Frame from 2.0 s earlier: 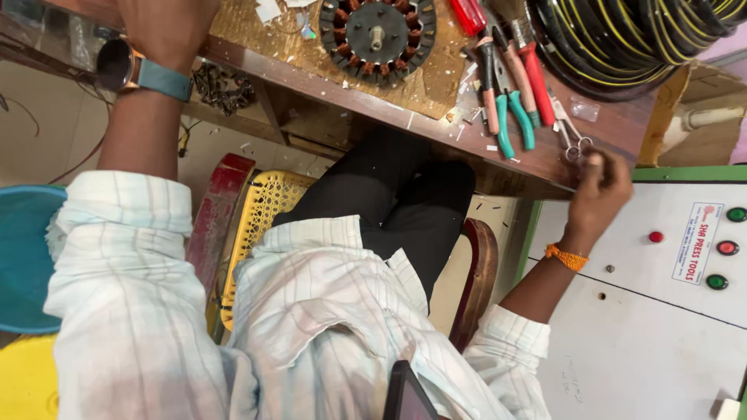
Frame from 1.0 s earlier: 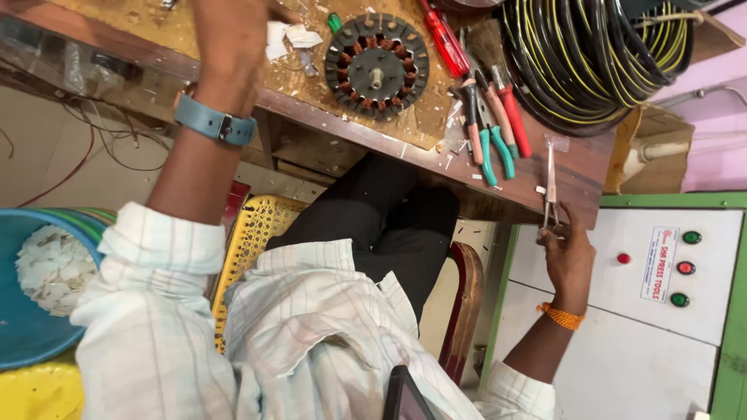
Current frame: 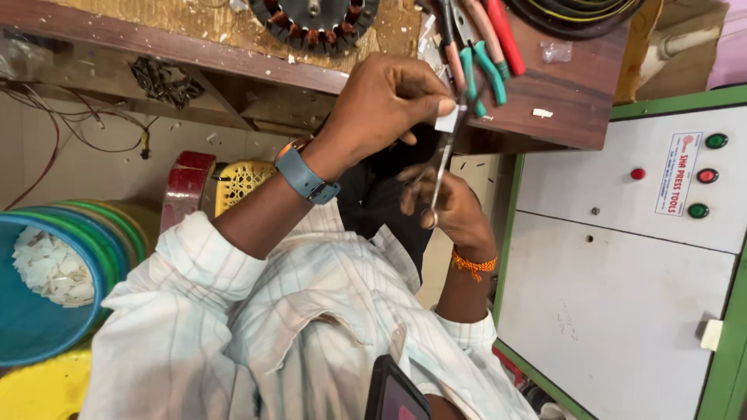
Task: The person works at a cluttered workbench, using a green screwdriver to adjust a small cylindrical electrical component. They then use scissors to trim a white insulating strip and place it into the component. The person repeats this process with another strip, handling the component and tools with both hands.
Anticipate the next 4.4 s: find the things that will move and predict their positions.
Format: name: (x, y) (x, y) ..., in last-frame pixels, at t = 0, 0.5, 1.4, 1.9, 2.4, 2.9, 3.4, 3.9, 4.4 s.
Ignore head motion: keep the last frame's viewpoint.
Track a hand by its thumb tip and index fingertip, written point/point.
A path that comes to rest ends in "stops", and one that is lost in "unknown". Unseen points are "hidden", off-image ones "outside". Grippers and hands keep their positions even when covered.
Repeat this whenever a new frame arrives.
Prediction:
steel scissors: (446, 154) (432, 153) (409, 146) (536, 112) (513, 104) (509, 151) (542, 98) (400, 114) (392, 107)
small white insulating strip: (447, 119) (434, 114) (400, 102) (378, 97) (390, 108) (403, 119) (420, 90) (395, 62) (382, 56)
left hand: (448, 104)/(447, 104) (435, 95)/(431, 96) (399, 80)/(393, 88) (386, 101)/(399, 76) (408, 145)/(414, 136) (413, 130)/(412, 121) (418, 97)/(424, 74) (394, 44)/(391, 41) (378, 39)/(375, 40)
right hand: (422, 224)/(405, 176) (416, 244)/(389, 186) (400, 226)/(388, 193) (462, 172)/(448, 120) (421, 145)/(435, 123) (411, 131)/(437, 114) (426, 103)/(447, 71) (377, 209)/(360, 163) (376, 216)/(363, 178)

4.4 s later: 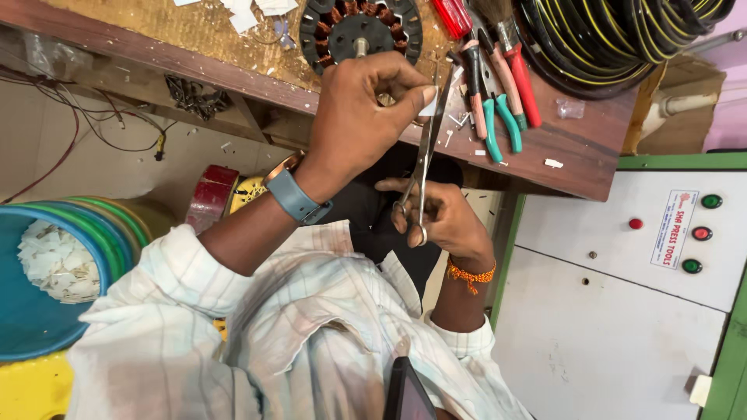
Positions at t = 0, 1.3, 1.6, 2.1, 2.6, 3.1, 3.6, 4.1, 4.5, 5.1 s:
steel scissors: (427, 146) (544, 136) (591, 145) (544, 136) (421, 160) (415, 160) (525, 144) (562, 132) (562, 121) (577, 125)
small white insulating strip: (428, 104) (422, 75) (453, 133) (433, 96) (417, 112) (407, 118) (403, 105) (435, 153) (453, 180) (475, 152)
left hand: (427, 89)/(423, 89) (416, 86)/(411, 82) (440, 133)/(431, 119) (426, 99)/(434, 85) (414, 104)/(411, 106) (407, 105)/(402, 110) (398, 103)/(401, 100) (429, 150)/(429, 142) (450, 172)/(447, 165) (460, 155)/(467, 131)
right hand: (404, 246)/(391, 207) (486, 206)/(462, 161) (480, 150)/(499, 119) (447, 161)/(455, 142) (407, 250)/(398, 210) (405, 247)/(395, 212) (484, 196)/(480, 175) (551, 177)/(558, 155) (562, 158)/(572, 145) (476, 158)/(487, 146)

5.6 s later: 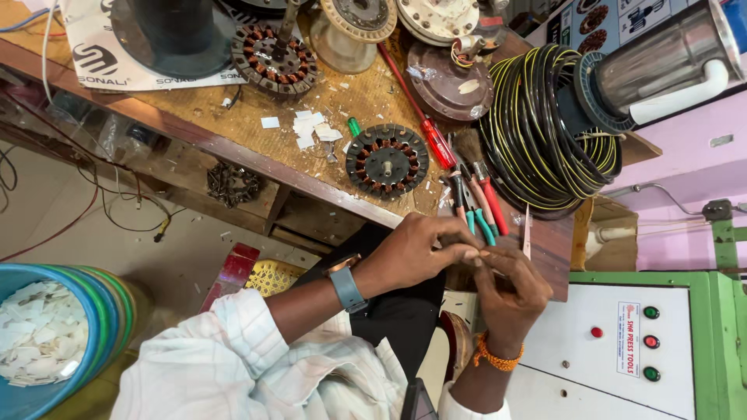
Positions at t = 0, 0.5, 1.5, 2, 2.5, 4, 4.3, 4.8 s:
small white insulating strip: hidden hidden hidden (499, 177) (484, 176) (492, 200) hidden hidden
left hand: (473, 253)/(478, 244) (481, 223)/(480, 222) (503, 183)/(503, 166) (493, 181)/(495, 169) (483, 179)/(487, 173) (491, 197)/(482, 194) (490, 197)/(482, 189) (486, 198)/(484, 182)
right hand: (476, 256)/(485, 255) (486, 228)/(496, 227) (500, 183)/(498, 177) (497, 175)/(498, 173) (502, 206)/(498, 198) (496, 205)/(504, 196) (493, 196)/(491, 191) (488, 192)/(483, 186)

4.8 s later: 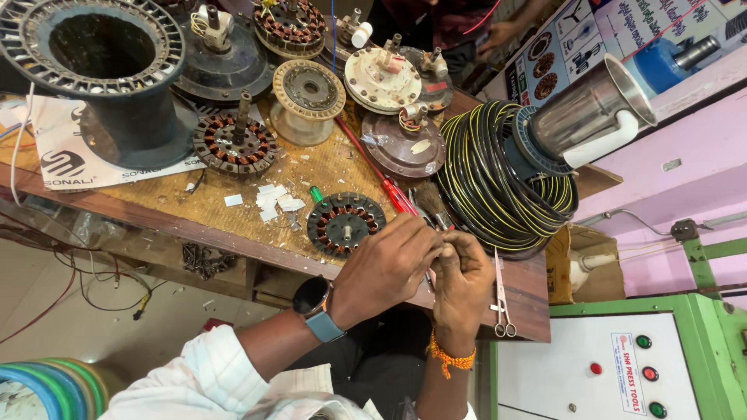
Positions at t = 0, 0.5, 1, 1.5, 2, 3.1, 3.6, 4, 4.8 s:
small white insulating strip: hidden hidden hidden (457, 281) hidden (398, 239) (380, 232) stops
black round stator with copper coils: (345, 226) (345, 226) (345, 226) (345, 226) (345, 226) (368, 230) stops
left hand: (438, 255)/(433, 240) (436, 247)/(434, 235) (450, 285)/(460, 260) (453, 290)/(452, 273) (440, 282)/(448, 249) (361, 237)/(360, 207) (364, 242)/(367, 206) (369, 241)/(370, 213) (366, 240)/(369, 216)
right hand: (446, 245)/(443, 238) (439, 250)/(449, 243) (466, 269)/(465, 259) (461, 277)/(459, 268) (461, 279)/(460, 275) (401, 237)/(406, 231) (386, 239)/(388, 235) stops

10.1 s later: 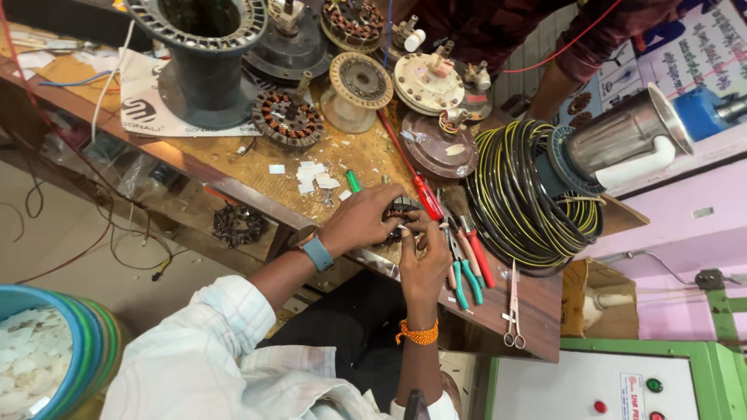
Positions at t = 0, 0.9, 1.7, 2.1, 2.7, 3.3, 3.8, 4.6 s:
right hand: (404, 230)/(411, 226) (409, 227)/(413, 224) (411, 226)/(414, 224) (410, 226)/(413, 224) (410, 225)/(415, 223) (411, 220)/(414, 217) (409, 220)/(412, 217) (419, 236)/(422, 232)

